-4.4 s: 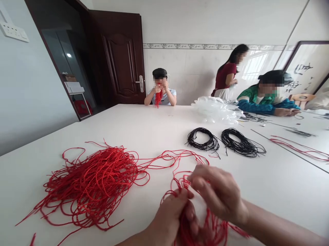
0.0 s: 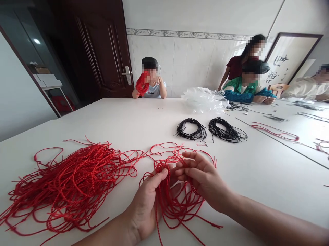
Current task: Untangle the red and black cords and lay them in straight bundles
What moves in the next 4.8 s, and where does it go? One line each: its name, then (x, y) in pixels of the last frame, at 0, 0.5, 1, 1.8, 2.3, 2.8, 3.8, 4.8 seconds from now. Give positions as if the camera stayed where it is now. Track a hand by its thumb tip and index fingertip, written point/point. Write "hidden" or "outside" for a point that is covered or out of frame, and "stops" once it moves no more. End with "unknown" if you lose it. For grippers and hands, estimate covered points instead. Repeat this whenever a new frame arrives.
bundle of red cords: (174, 191) (176, 193) (176, 195) (176, 192) (177, 193) (173, 192) (193, 234) outside
single red cord: (170, 147) (170, 147) (170, 147) (170, 147) (170, 147) (170, 147) (180, 117) hidden
left hand: (169, 172)/(174, 167) (172, 173)/(177, 170) (168, 170)/(177, 167) (166, 170)/(177, 166) (169, 170)/(180, 168) (181, 186)/(192, 185) (197, 221)/outside (189, 211)/(200, 237)
right hand: (185, 171)/(184, 157) (178, 174)/(176, 162) (179, 175)/(175, 163) (177, 175)/(174, 165) (170, 186)/(169, 164) (180, 208)/(160, 175) (189, 98)/(187, 100) (171, 222)/(176, 223)

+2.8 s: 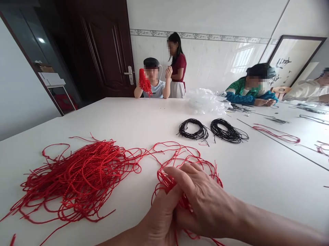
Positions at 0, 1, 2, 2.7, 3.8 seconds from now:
bundle of red cords: (177, 186) (196, 225) (194, 236) (189, 214) (192, 215)
single red cord: (172, 147) (183, 116) hidden hidden hidden
left hand: (185, 180)/(195, 180) (200, 213)/outside (192, 205)/(204, 227) (197, 210)/(206, 242) (195, 204)/(216, 236)
right hand: (184, 201)/(165, 170) (194, 98)/(191, 100) (176, 212)/(181, 214) (122, 158)/(126, 158) (151, 84)/(154, 79)

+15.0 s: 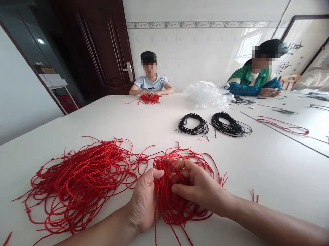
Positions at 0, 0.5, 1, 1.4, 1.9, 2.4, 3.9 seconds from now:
bundle of red cords: (174, 191) (177, 193) (175, 192) (176, 190) (178, 190) (178, 190) (185, 191)
left hand: (166, 170)/(181, 167) (173, 168)/(180, 165) (166, 167)/(176, 162) (165, 166)/(174, 161) (165, 165)/(177, 171) (165, 164)/(175, 169) (163, 163)/(177, 173)
right hand: (175, 188)/(175, 174) (171, 184)/(177, 182) (182, 178)/(179, 181) (180, 165)/(180, 175) (177, 175)/(177, 178) (178, 177)/(177, 183) (175, 179)/(175, 183)

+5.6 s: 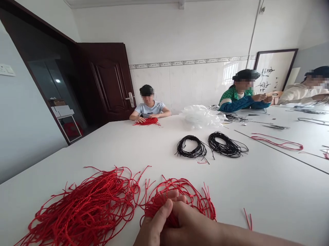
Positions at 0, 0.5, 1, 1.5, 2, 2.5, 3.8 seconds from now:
bundle of red cords: (170, 202) (177, 211) (177, 209) (176, 206) (174, 204) stops
left hand: (168, 199)/(172, 193) (162, 189)/(168, 190) (165, 190)/(172, 184) (167, 192)/(172, 185) (165, 189)/(175, 184) stops
right hand: (164, 239)/(161, 233) (166, 200)/(166, 208) (172, 186)/(173, 195) (174, 190)/(176, 195) (170, 200)/(175, 206) (171, 202)/(178, 203) (171, 195)/(172, 194)

